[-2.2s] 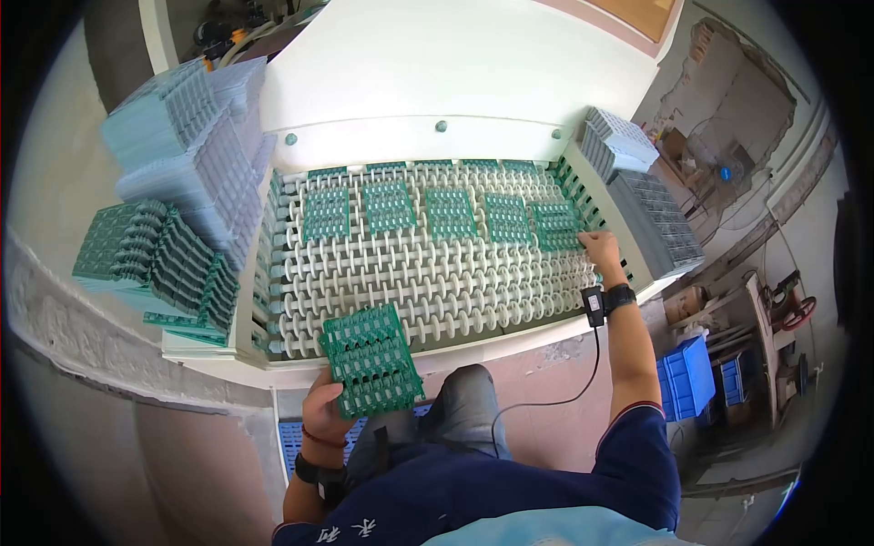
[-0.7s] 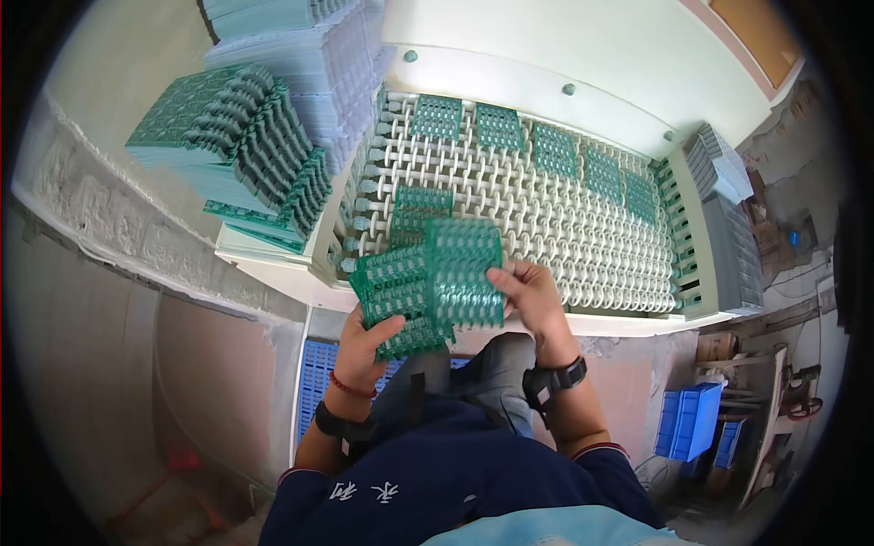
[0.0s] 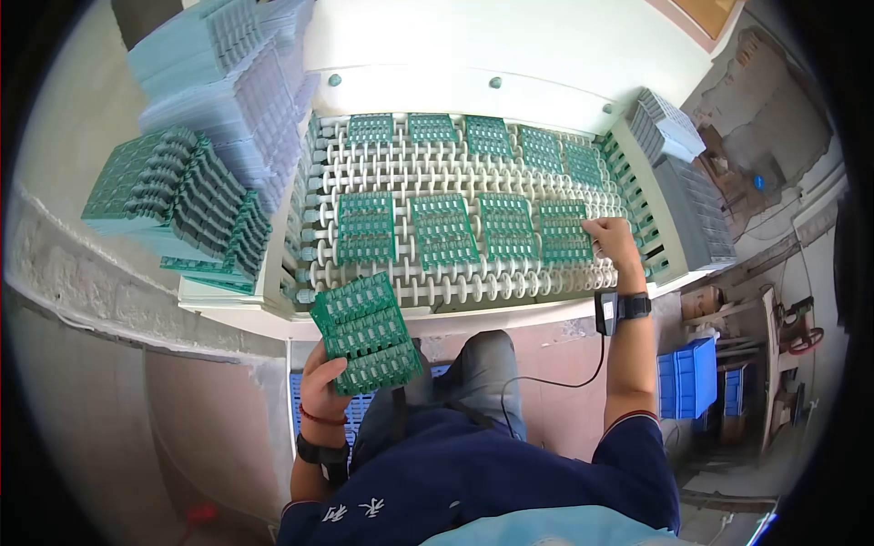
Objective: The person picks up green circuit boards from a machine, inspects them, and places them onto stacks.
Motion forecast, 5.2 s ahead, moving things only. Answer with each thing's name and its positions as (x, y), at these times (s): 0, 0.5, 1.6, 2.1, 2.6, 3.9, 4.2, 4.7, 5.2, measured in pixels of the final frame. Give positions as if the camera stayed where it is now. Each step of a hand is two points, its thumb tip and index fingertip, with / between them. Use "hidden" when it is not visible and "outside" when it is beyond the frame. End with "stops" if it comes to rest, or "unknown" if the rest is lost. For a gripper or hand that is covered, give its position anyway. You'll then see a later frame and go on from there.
first bundle of green circuit boards: (366, 334) (424, 311) (358, 353) (368, 334) (348, 337) (394, 341) (369, 348) (350, 367) (355, 370)
green circuit board: (565, 231) (554, 172) stops
green circuit board: hidden hidden (413, 282) (373, 144) stops
green circuit board: hidden hidden hidden hidden (451, 269) (456, 223) stops
green circuit board: hidden hidden hidden hidden (509, 262) (490, 166) stops
green circuit board: hidden hidden hidden hidden hidden hidden hidden (445, 294) (431, 282)
left hand: (337, 359)/(354, 324) (412, 338)/(409, 303) (337, 385)/(340, 342) (365, 353)/(361, 322) (345, 354)/(339, 326) (386, 360)/(379, 330) (366, 368)/(358, 338) (321, 393)/(336, 351) (328, 396)/(338, 357)
right hand: (585, 222)/(588, 238) (472, 330)/(469, 329) (449, 312)/(445, 314) (419, 318)/(423, 325) (532, 265)/(538, 273) (450, 332)/(446, 332) (417, 353)/(416, 354) (478, 310)/(475, 314) (453, 287)/(453, 299)

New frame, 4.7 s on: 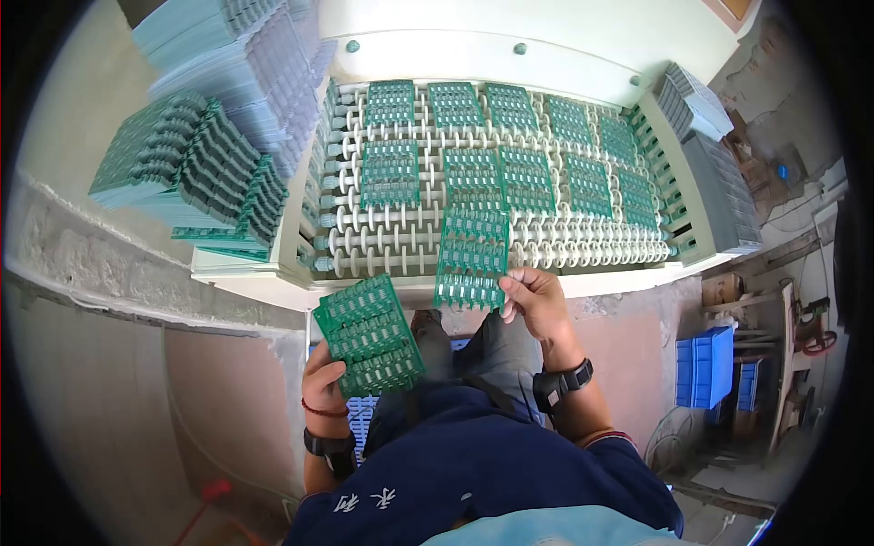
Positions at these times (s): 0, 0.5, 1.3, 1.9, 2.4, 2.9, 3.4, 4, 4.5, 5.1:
first bundle of green circuit boards: (369, 337) (374, 340) (355, 346) (360, 337) (376, 303) (387, 310) (428, 299) (422, 307) (418, 313) (383, 339)
green circuit board: (472, 176) (472, 176) (462, 147) (460, 113) stops
green circuit board: (472, 257) (450, 242) (391, 167) stops
green circuit board: hidden hidden hidden hidden hidden (537, 213) (535, 168) stops
green circuit board: hidden hidden hidden hidden hidden hidden (542, 237) (649, 194) (642, 178) (642, 178)
green circuit board: hidden hidden hidden hidden hidden hidden hidden hidden (609, 196) (584, 235)
left hand: (338, 364)/(355, 321) (345, 368)/(356, 326) (329, 375)/(334, 329) (337, 367)/(343, 323) (362, 327)/(360, 291) (356, 334)/(364, 299) (422, 315)/(423, 283) unknown
right hand: (504, 279)/(500, 283) (479, 254)/(478, 267) (448, 201)/(465, 177) (405, 274)/(414, 242) (439, 283)/(444, 291) (566, 219)/(569, 225) (567, 239)/(564, 252) (658, 206)/(658, 220) (596, 229)/(612, 208) (592, 277)/(589, 255)

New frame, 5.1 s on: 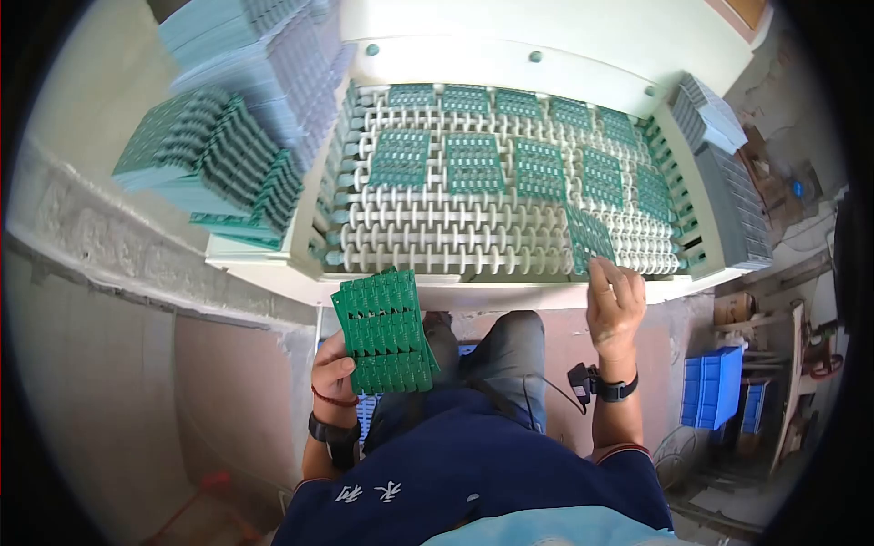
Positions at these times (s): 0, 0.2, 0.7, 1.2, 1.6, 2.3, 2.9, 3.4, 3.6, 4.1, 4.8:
first bundle of green circuit boards: (385, 332) (363, 342) (364, 314) (362, 300) (379, 307) (410, 318) (421, 308) (400, 309) (383, 317) (372, 318) (380, 311)
green circuit board: (590, 242) (470, 236) (405, 109) stops
green circuit board: hidden hidden hidden (470, 240) (471, 116) stops
green circuit board: hidden hidden hidden hidden (539, 230) (541, 151) stops
green circuit board: hidden hidden hidden hidden (570, 229) (646, 165) stops
green circuit board: hidden hidden hidden hidden hidden hidden hidden (462, 288) (502, 255) (395, 220) (395, 220)
left hand: (347, 365)/(373, 323) (325, 374)/(350, 336) (340, 331)/(352, 303) (357, 312)/(356, 288) unknown
right hand: (595, 284)/(593, 261) (483, 296)/(469, 258) (421, 299)/(423, 296) (505, 244)/(513, 251) (590, 238)/(597, 241) (630, 251)/(630, 248) (464, 319)/(467, 324) (487, 311)/(487, 314) (527, 276)/(524, 282) (431, 277)/(432, 286) (568, 249)/(571, 251)

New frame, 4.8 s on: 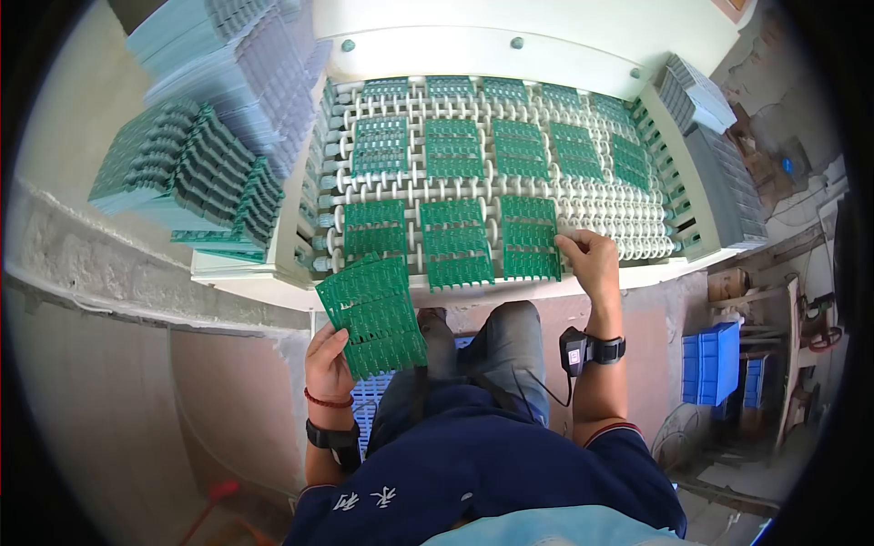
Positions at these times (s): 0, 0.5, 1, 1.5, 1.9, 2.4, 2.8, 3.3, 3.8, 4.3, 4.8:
first bundle of green circuit boards: (373, 317) (425, 294) (430, 308) (445, 306) (430, 291) hidden hidden hidden hidden hidden hidden
second bundle of green circuit boards: (143, 154) (143, 154) (143, 154) (143, 154) (143, 154) (143, 154) (143, 154) (143, 154) (143, 154) (145, 159) (135, 182)
green circuit board: (530, 238) (513, 91) stops
green circuit board: hidden (510, 265) (639, 210) (641, 164) stops
green circuit board: hidden hidden hidden hidden hidden (396, 287) (389, 264) (389, 247) (412, 147) stops
green circuit board: hidden hidden hidden hidden hidden (445, 286) (473, 262) (468, 245) (481, 154) stops
left hand: (342, 330)/(357, 306) (419, 308)/(429, 287) (403, 328)/(428, 302) (416, 326)/(437, 310) (403, 325)/(435, 314) (392, 320)/(399, 316) (374, 301)/(380, 300) (357, 291)/(372, 297) (217, 313)/(231, 306) (85, 208)/(134, 209) (92, 206)/(128, 196)
right hand: (562, 238)/(564, 240) (532, 275)/(527, 282) (658, 229)/(658, 233) (497, 324)/(491, 322) (466, 315)/(460, 319) (474, 311)/(470, 321) (505, 288)/(501, 301) (505, 274)/(505, 286) (503, 271)/(488, 252) (180, 137)/(207, 93) (232, 276)/(209, 241)

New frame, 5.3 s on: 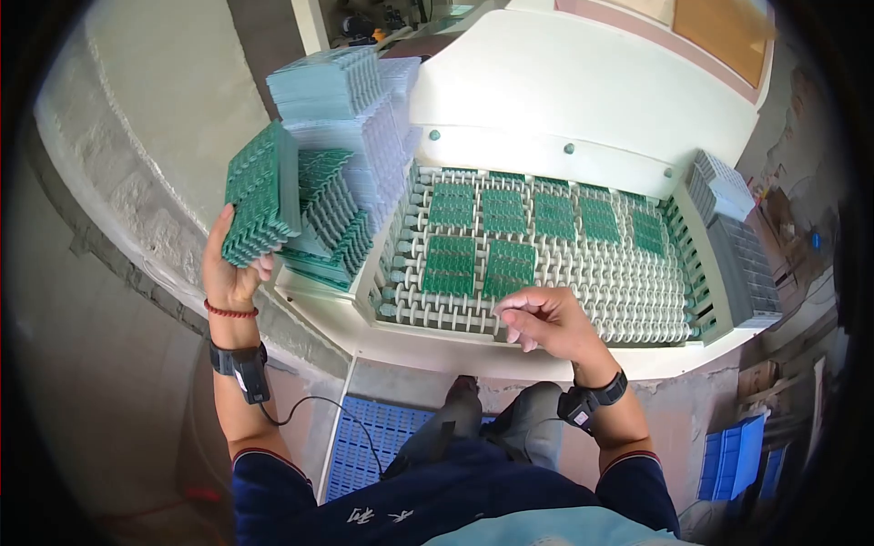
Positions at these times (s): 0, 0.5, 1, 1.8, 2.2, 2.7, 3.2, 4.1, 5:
second bundle of green circuit boards: (262, 194) (463, 331) (491, 339) (456, 341) (440, 355) (451, 361) (437, 358) (458, 360) (438, 377)
green circuit board: hidden hidden hidden hidden (565, 246) (571, 237) (553, 228) stops
green circuit board: hidden hidden hidden (532, 275) (601, 251) (602, 208) stops
left hand: (226, 208)/(262, 208) (458, 347)/(469, 340) (478, 348)/(495, 330) (448, 355)/(454, 330) (416, 362)/(438, 342) (426, 365)/(450, 347) (408, 361)/(436, 343) (445, 374)/(454, 350) (415, 379)/(428, 362)
right hand: (506, 315)/(498, 314) (507, 377)/(492, 345) (524, 370)/(521, 361) (554, 296)/(550, 302) (618, 263)/(620, 275) (569, 272)/(567, 254) (600, 244)/(594, 231) (495, 362)/(492, 363) (528, 327)/(537, 322)

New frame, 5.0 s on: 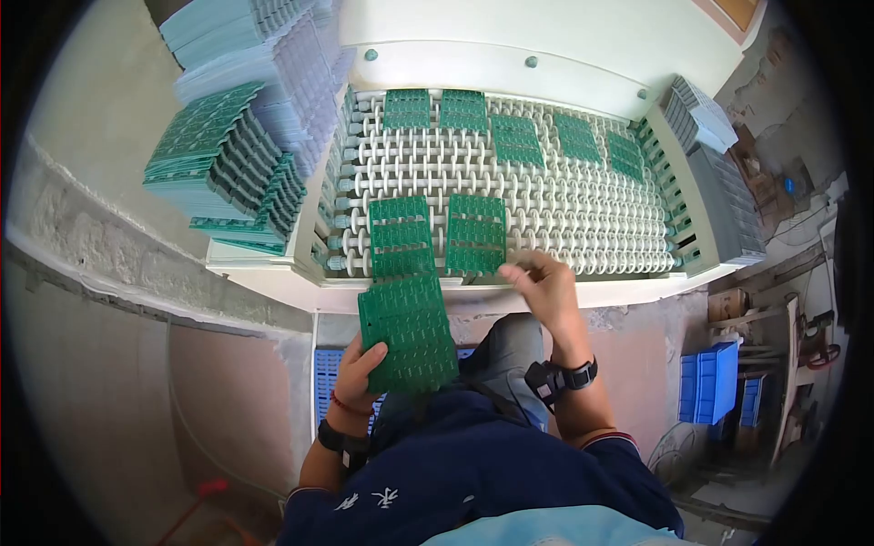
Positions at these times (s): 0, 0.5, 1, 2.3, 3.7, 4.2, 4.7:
second bundle of green circuit boards: (407, 334) (430, 314) (455, 308) (439, 323) (432, 312) (432, 311) (464, 309)
green circuit board: hidden (548, 221) (542, 142) stops
green circuit board: hidden hidden hidden hidden (485, 281) (608, 230) (614, 222)
left hand: (381, 346)/(393, 321) (404, 321)/(420, 295) (434, 318)/(442, 293) (413, 336)/(416, 309) (425, 318)/(425, 287) (416, 322)/(418, 294) (445, 320)/(445, 291)
right hand: (504, 268)/(512, 260) (570, 229)/(569, 240) (559, 281)/(555, 269) (480, 330)/(481, 337) (514, 289)/(513, 295) (629, 241)/(627, 246) (510, 314)/(508, 314)

